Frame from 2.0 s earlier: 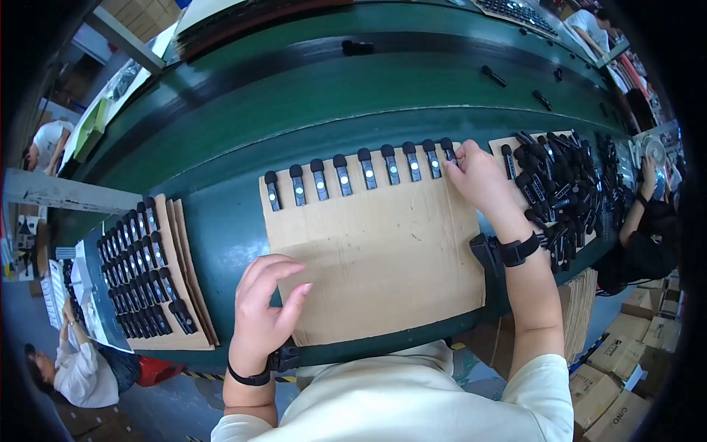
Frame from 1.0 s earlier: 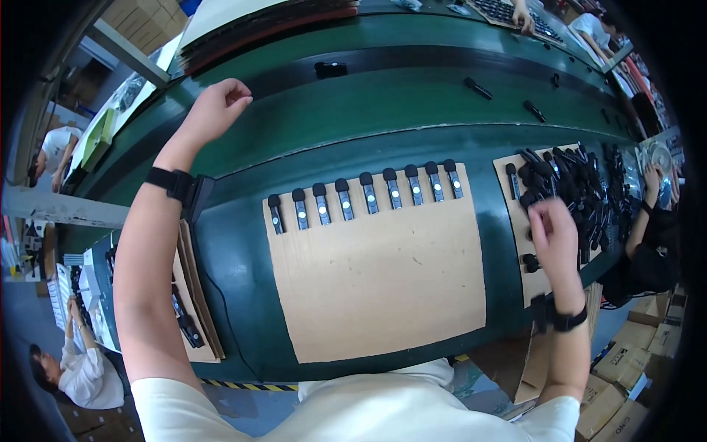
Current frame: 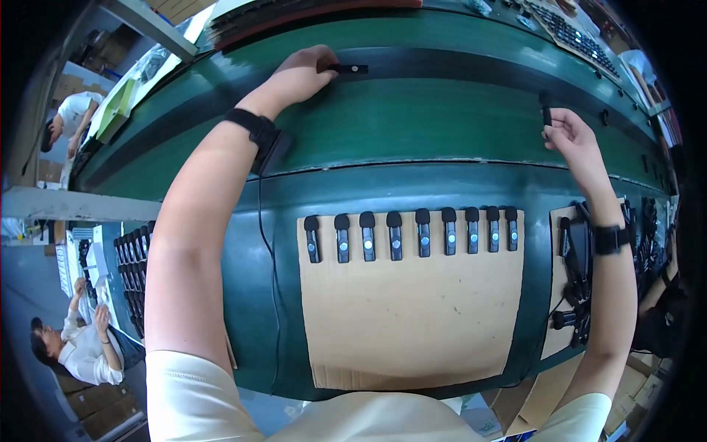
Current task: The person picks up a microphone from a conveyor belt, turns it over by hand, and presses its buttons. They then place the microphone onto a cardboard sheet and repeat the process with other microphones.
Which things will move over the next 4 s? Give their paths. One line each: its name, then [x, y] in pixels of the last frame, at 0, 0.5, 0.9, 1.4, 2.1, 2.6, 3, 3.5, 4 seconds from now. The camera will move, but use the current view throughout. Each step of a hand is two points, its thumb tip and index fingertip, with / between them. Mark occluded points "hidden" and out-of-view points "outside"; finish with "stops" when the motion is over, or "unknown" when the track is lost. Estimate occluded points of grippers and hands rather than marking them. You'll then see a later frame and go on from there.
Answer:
black clip-on microphone: [349, 69] [382, 375] [393, 427] [394, 433] [378, 431] [344, 389] [296, 325] [311, 306] [315, 293]
black clip-on microphone: [546, 115] outside outside outside outside outside [369, 340] [362, 328] [363, 328]
left hand: [334, 73]/[332, 63] [350, 361]/[351, 361] [373, 429]/[368, 427] [386, 428]/[389, 423] [375, 432]/[376, 427] [338, 391]/[326, 363] [313, 300]/[303, 278] [318, 294]/[316, 276] [325, 314]/[328, 292]
right hand: [546, 130]/[541, 116] [457, 369]/[459, 338] [406, 428]/[410, 423] [405, 434]/[420, 425] [386, 433]/[397, 424] [365, 388]/[364, 386] [381, 326]/[377, 306] [376, 331]/[372, 310] [377, 334]/[373, 315]

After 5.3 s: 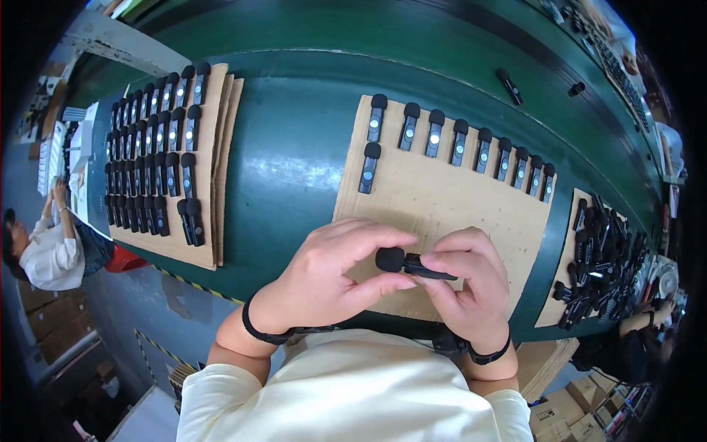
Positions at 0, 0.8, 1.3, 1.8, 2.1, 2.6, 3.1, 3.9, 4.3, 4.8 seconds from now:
black clip-on microphone: [415, 264] [402, 267] [408, 257] [399, 186] [395, 187] [397, 176] stops
black clip-on microphone: [509, 86] [509, 86] [509, 86] [509, 86] [509, 86] [509, 86] [509, 86] [370, 38] [408, 209] [423, 261]
black clip-on microphone: [576, 90] [576, 90] [576, 90] [576, 90] [576, 90] [576, 90] [576, 90] [484, 16] [496, 234] [481, 289]
left hand: [405, 281]/[405, 248] [387, 275]/[402, 251] [394, 270]/[399, 240] [372, 253]/[367, 231] [370, 253]/[366, 231] [357, 227]/[353, 198] [359, 39]/[358, 31] [362, 53]/[363, 38] [382, 219]/[382, 195] [402, 274]/[402, 245]
right hand: [417, 274]/[425, 256] [414, 275]/[423, 250] [418, 271]/[435, 238] [415, 212]/[405, 196] [400, 224]/[391, 209] [426, 215]/[422, 192] [525, 71]/[521, 47] [495, 42]/[490, 29] [475, 245]/[459, 191] [425, 283]/[443, 249]

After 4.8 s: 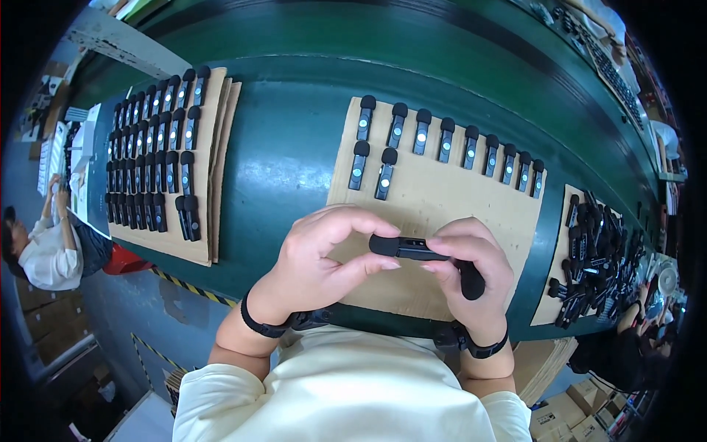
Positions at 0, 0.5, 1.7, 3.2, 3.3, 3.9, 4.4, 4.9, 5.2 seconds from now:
black clip-on microphone: [409, 249] [403, 253] [418, 188] [411, 180] stops
black clip-on microphone: [470, 278] [464, 274] [435, 224] [404, 249] [402, 250] [403, 256] [444, 202] [432, 203] [434, 190]
left hand: [390, 265]/[388, 235] [396, 265]/[402, 234] [381, 258]/[380, 231] [386, 271]/[395, 236] [393, 272]/[397, 236] [394, 270]/[399, 244] [374, 228]/[376, 194] [373, 204]/[390, 175] [372, 210]/[391, 182]
right hand: [413, 273]/[429, 239] [413, 266]/[425, 240] [433, 208]/[431, 190] [421, 271]/[422, 239] [419, 271]/[420, 243] [419, 277]/[424, 243] [453, 227]/[459, 202] [439, 234]/[438, 218] [438, 222]/[440, 206]

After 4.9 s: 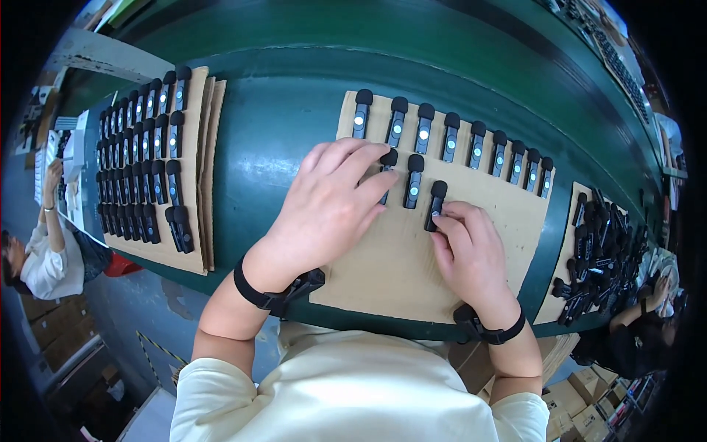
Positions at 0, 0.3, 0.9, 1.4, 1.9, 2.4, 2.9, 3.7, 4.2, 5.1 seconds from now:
black clip-on microphone: [387, 175] [387, 178] [379, 185] [380, 191] [379, 187] [389, 201] [392, 227] [416, 217] [423, 216] [431, 218]
black clip-on microphone: [435, 206] [438, 191] stops
left hand: [373, 207]/[390, 178] [372, 213]/[392, 184] [367, 214]/[386, 191] [365, 209]/[382, 191] [369, 209]/[381, 189] [374, 228]/[389, 204] [373, 256]/[384, 228] [416, 261]/[415, 188] [412, 257]/[432, 191] [412, 262]/[442, 207]
right hand: [442, 236]/[442, 221] [442, 224]/[443, 207] [461, 223]/[467, 199] [662, 168]/[664, 150] unknown

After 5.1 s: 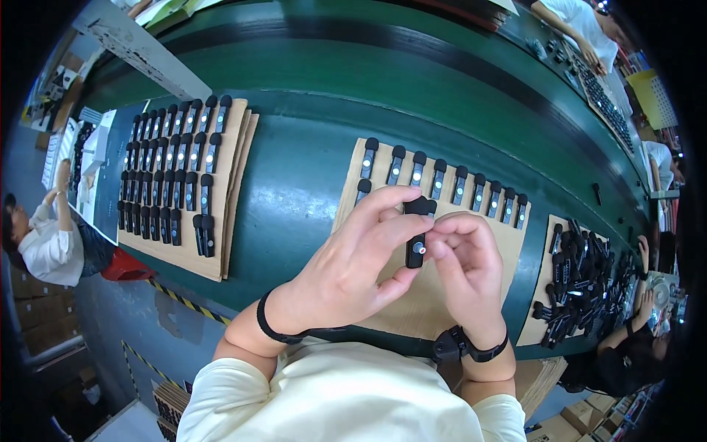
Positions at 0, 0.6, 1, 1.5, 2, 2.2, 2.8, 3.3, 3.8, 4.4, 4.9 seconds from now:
black clip-on microphone: [418, 233] [418, 235] [439, 219] hidden hidden hidden hidden hidden hidden hidden hidden
black clip-on microphone: [597, 193] [597, 193] [597, 193] [597, 193] [597, 193] [597, 193] [558, 165] [533, 172] [422, 280] stops
left hand: [403, 272]/[425, 222] [405, 272]/[426, 222] [411, 269]/[424, 213] [349, 251]/[343, 211] [335, 255]/[328, 222] [344, 255]/[342, 225] [342, 254]/[346, 229] [364, 257]/[369, 230] [404, 291]/[421, 259] [402, 286]/[414, 266] [402, 290]/[413, 262]
right hand: [430, 244]/[432, 238] [418, 248]/[411, 254] [444, 251]/[444, 229] unknown

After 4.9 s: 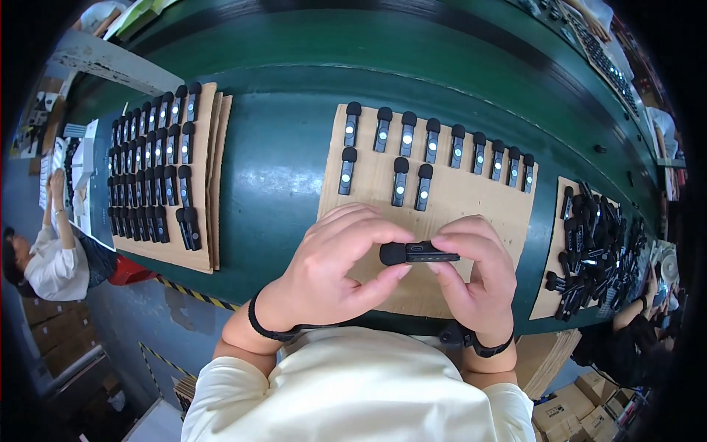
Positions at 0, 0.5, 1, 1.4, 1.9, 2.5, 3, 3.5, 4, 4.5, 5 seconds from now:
black clip-on microphone: [419, 253] [421, 256] [421, 254] [417, 254] [411, 261] [418, 266] [414, 219] [373, 200] [377, 177] stops
black clip-on microphone: [600, 148] [600, 148] [600, 148] [600, 148] [600, 148] [600, 148] [600, 148] [600, 148] [600, 148] [600, 148] [526, 96]
left hand: [397, 268]/[407, 236] [400, 262]/[410, 243] [401, 262]/[413, 240] [394, 269]/[403, 237] [401, 275]/[406, 246] [405, 272]/[418, 248] [374, 279]/[378, 256] [364, 282]/[366, 261] [364, 285]/[365, 261] [359, 283]/[362, 258] [359, 280]/[362, 256]
right hand: [426, 263]/[436, 238] [421, 265]/[430, 239] [419, 264]/[429, 238] [424, 271]/[435, 241] [419, 275]/[428, 245] [421, 275]/[433, 253] [422, 236]/[425, 213] [380, 231]/[373, 214] [385, 207]/[376, 189] [477, 174]/[478, 150] [534, 101]/[533, 85]

